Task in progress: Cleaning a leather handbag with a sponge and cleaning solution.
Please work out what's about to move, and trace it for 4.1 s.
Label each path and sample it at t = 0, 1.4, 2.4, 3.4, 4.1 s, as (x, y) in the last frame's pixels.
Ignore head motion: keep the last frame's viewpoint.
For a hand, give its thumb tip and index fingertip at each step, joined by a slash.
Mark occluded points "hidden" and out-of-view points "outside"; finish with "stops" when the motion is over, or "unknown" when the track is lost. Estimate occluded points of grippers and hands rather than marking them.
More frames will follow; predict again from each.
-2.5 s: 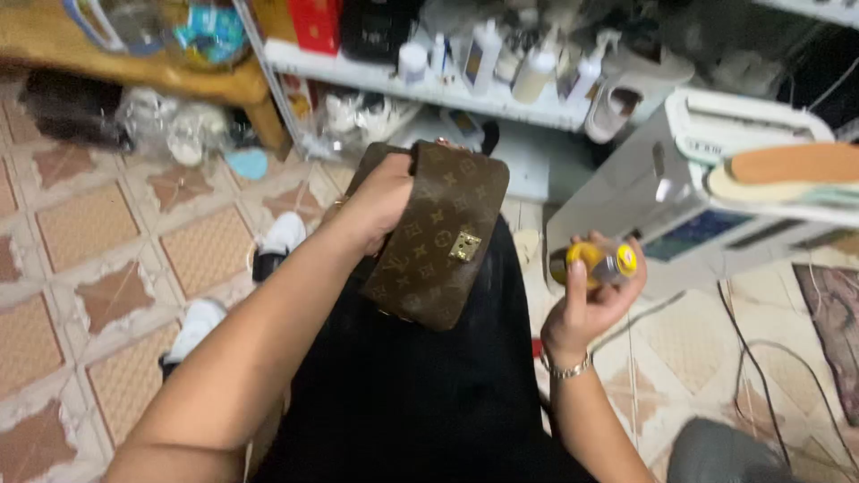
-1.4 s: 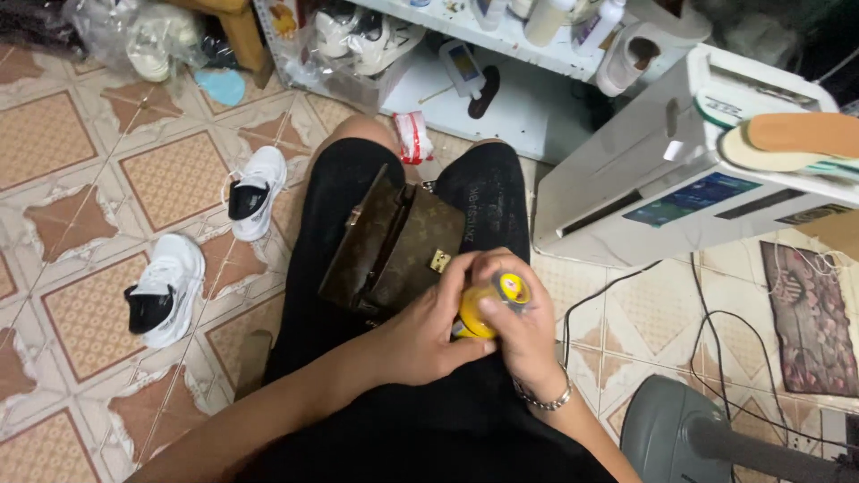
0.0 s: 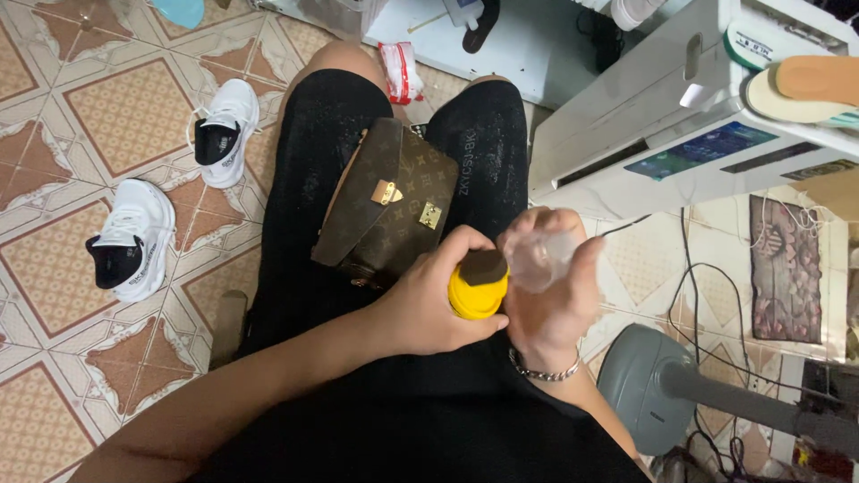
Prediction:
small jar of brown leather cream: hidden hidden hidden (445, 277) (458, 242)
yellow-handled sponge applicator: (482, 268) (463, 269) (471, 250) (501, 227) (567, 177)
clear plastic cap: (541, 259) (833, 89) (790, 73) stops
yellow jar lid: (476, 294) (453, 294) (454, 269) (474, 269) (542, 228)
left hand: (504, 324)/(494, 254) (502, 321)/(488, 258) (487, 279)/(474, 218) (487, 296)/(451, 207) (493, 291)/(457, 193)
right hand: (593, 240)/(546, 230) (812, 76)/outside (467, 270)/(477, 248) (462, 296)/(479, 243) (586, 228)/(554, 180)

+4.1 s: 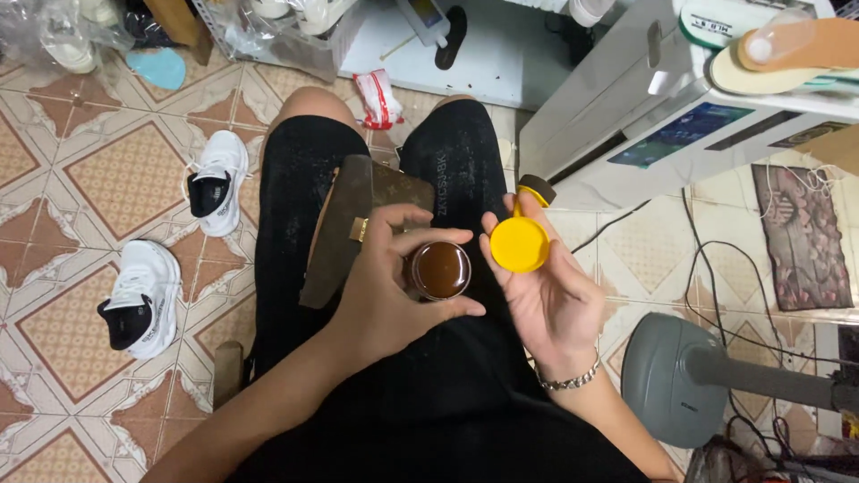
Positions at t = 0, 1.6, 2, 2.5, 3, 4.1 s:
brown monogram leather handbag: (362, 221) (362, 221) (362, 221) (362, 221) (385, 249) (384, 254)
small jar of brown leather cream: (438, 270) (363, 159) (463, 114) (453, 139) (471, 167) (458, 154)
yellow-handled sponge applicator: (534, 192) outside (543, 103) (506, 116) (507, 137) (518, 148)
yellow jar lid: (518, 244) (786, 38) (786, 38) (786, 38) hidden hidden
left hand: (477, 313)/(430, 224) (389, 193)/(363, 133) (490, 157)/(452, 57) (472, 195)/(419, 76) (375, 235)/(347, 140) (371, 221)/(383, 189)
right hand: (558, 239)/(524, 196) (858, 53)/outside (491, 163)/(522, 101) (441, 191)/(479, 129) (455, 195)/(489, 142) (523, 155)/(547, 153)

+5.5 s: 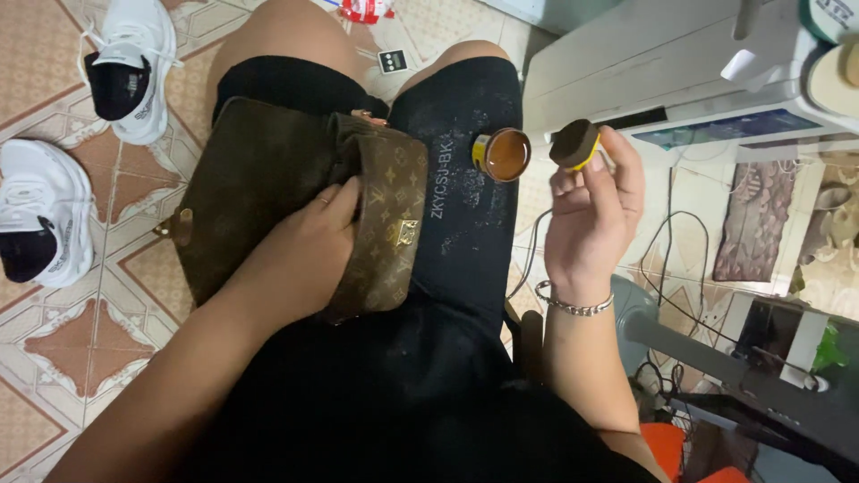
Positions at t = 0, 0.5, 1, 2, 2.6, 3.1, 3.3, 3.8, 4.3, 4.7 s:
brown monogram leather handbag: (362, 221) (361, 250) (367, 301) (372, 282) (378, 292) (367, 313) (368, 313) (368, 306) (357, 311) (370, 303)
yellow-handled sponge applicator: (577, 145) (609, 195) (552, 290) (417, 273) (440, 258) (386, 277) (425, 251) (385, 272) (361, 301) (365, 260)
left hand: (351, 245)/(374, 218) (360, 298)/(389, 227) (368, 364)/(395, 274) (377, 335)/(390, 261) (379, 349)/(396, 272) (385, 377)/(398, 259) (386, 378)/(398, 254) (381, 357)/(390, 258) (382, 354)/(393, 260) (379, 347)/(386, 254)
right hand: (596, 162)/(605, 132) (607, 224)/(596, 209) (549, 300)/(573, 288) (426, 283)/(425, 267) (443, 263)/(443, 252) (400, 286)/(399, 268) (424, 262)/(429, 248) (392, 286)/(394, 267) (377, 301)/(368, 286) (376, 275)/(372, 260)

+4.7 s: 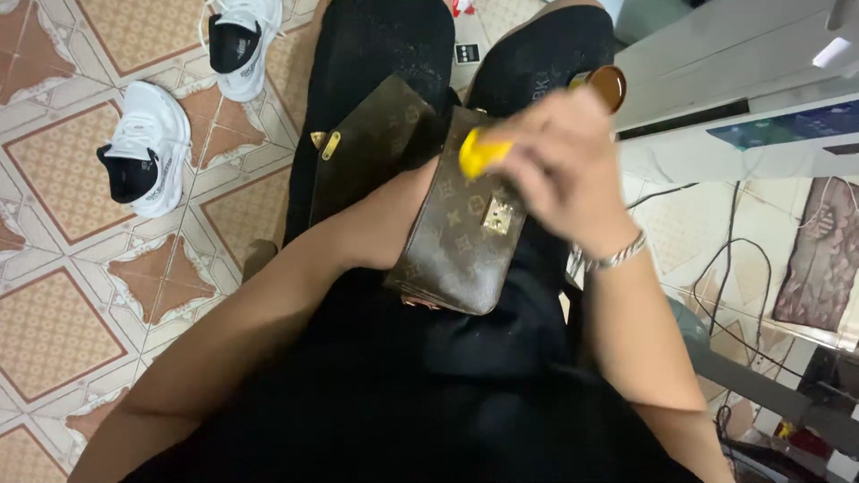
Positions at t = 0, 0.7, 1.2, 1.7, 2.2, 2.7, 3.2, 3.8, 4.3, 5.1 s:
brown monogram leather handbag: (459, 219) (455, 218) (461, 194) (458, 220) (470, 192) (454, 217) (457, 200) (462, 205) (458, 208) (455, 206)
yellow-handled sponge applicator: (481, 152) (470, 151) (425, 245) (447, 210) (406, 280) (448, 219) (408, 292) (451, 265) (460, 301) (513, 269)
left hand: (468, 252)/(484, 170) (463, 251)/(477, 170) (449, 248)/(472, 164) (443, 241)/(463, 158) (447, 261)/(470, 171) (454, 249)/(474, 171) (458, 258)/(477, 178) (466, 256)/(480, 173) (463, 252)/(478, 164) (455, 251)/(475, 162)
right hand: (490, 165)/(485, 154) (477, 165)/(476, 149) (450, 244)/(443, 232) (465, 227)/(454, 215) (445, 270)/(430, 259) (457, 239)/(444, 232) (444, 291)/(421, 287) (471, 276)/(458, 265) (479, 305)/(472, 297) (522, 276)/(518, 264)

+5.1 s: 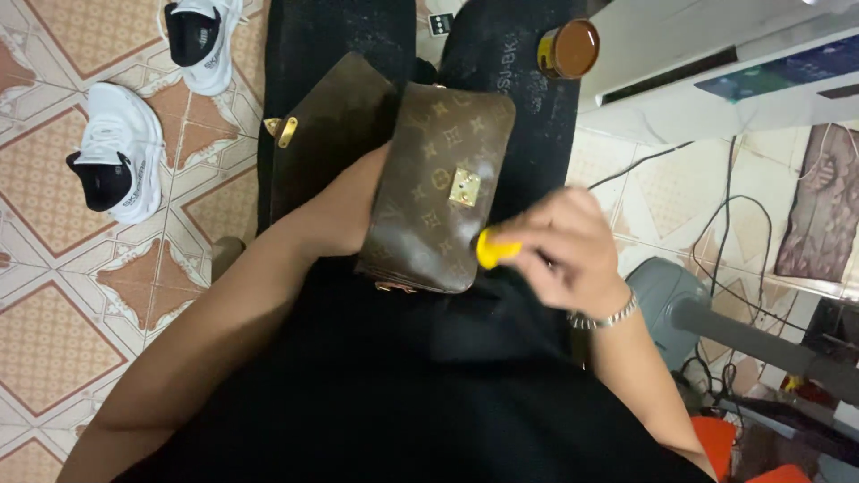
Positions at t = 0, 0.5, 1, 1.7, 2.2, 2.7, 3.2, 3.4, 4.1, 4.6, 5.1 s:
brown monogram leather handbag: (432, 188) (426, 187) (426, 185) (425, 181) (427, 185) (412, 198) (417, 208) (417, 210) (417, 221) (416, 223) (410, 233)
yellow-handled sponge applicator: (494, 248) (462, 292) (487, 264) (462, 297) (593, 156) (596, 42) (584, 44) (620, 47) (503, 216) (552, 157) (488, 242)
left hand: (434, 233)/(450, 141) (425, 215)/(426, 137) (426, 213)/(423, 135) (422, 211)/(418, 133) (422, 216)/(422, 132) (405, 205)/(419, 141) (408, 185)/(433, 160) (406, 182)/(431, 158) (408, 180)/(432, 161) (357, 178)/(376, 165) (363, 181)/(382, 168)
right hand: (504, 254)/(499, 242) (485, 290)/(473, 283) (502, 274)/(493, 272) (491, 296)/(477, 291) (594, 165)/(610, 154) (611, 64)/(610, 45) (602, 68)/(597, 46) (616, 82)/(627, 62) (514, 206)/(527, 187) (536, 195)/(548, 177) (532, 216)/(524, 207)

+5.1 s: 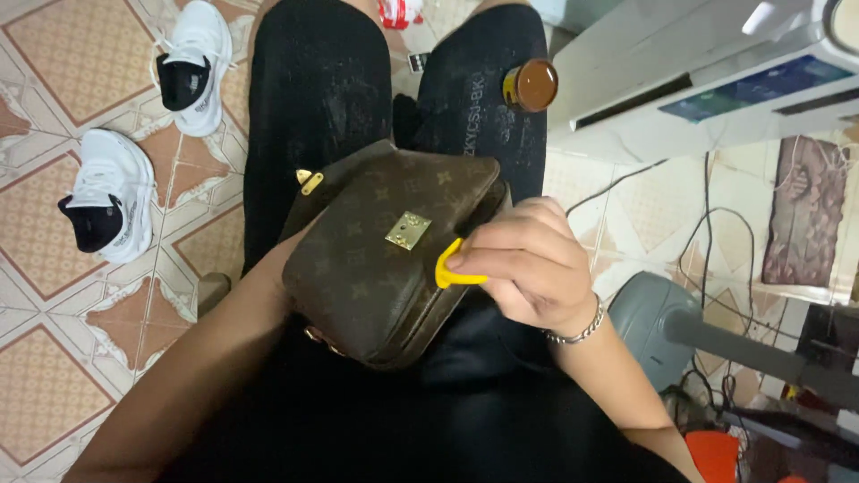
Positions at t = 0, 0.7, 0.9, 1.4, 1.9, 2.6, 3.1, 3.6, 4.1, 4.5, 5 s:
brown monogram leather handbag: (392, 255) (378, 256) (385, 261) (378, 276) (372, 295) (377, 236) (390, 240) (395, 219) (418, 234) stops
yellow-handled sponge applicator: (454, 266) (495, 222) (477, 264) (576, 189) (530, 215) (470, 268) (453, 282) (592, 107) (518, 77) (565, 87) (530, 213)
left hand: (340, 208)/(358, 194) (347, 211)/(364, 197) (348, 210)/(364, 196) (352, 208)/(367, 196) (360, 206)/(375, 195) (347, 212)/(361, 202) (346, 201)/(364, 185) (367, 205)/(389, 185) (395, 205)/(401, 181) (398, 201)/(393, 168) (401, 193)/(390, 170)
right hand: (493, 238)/(485, 230) (498, 232)/(500, 213) (499, 244)/(500, 225) (568, 208)/(577, 195) (528, 224)/(523, 210) (480, 273)/(479, 259) (464, 276)/(465, 261) (585, 119)/(596, 108) (533, 89)/(529, 75) (566, 102)/(578, 88) (531, 217)/(549, 205)

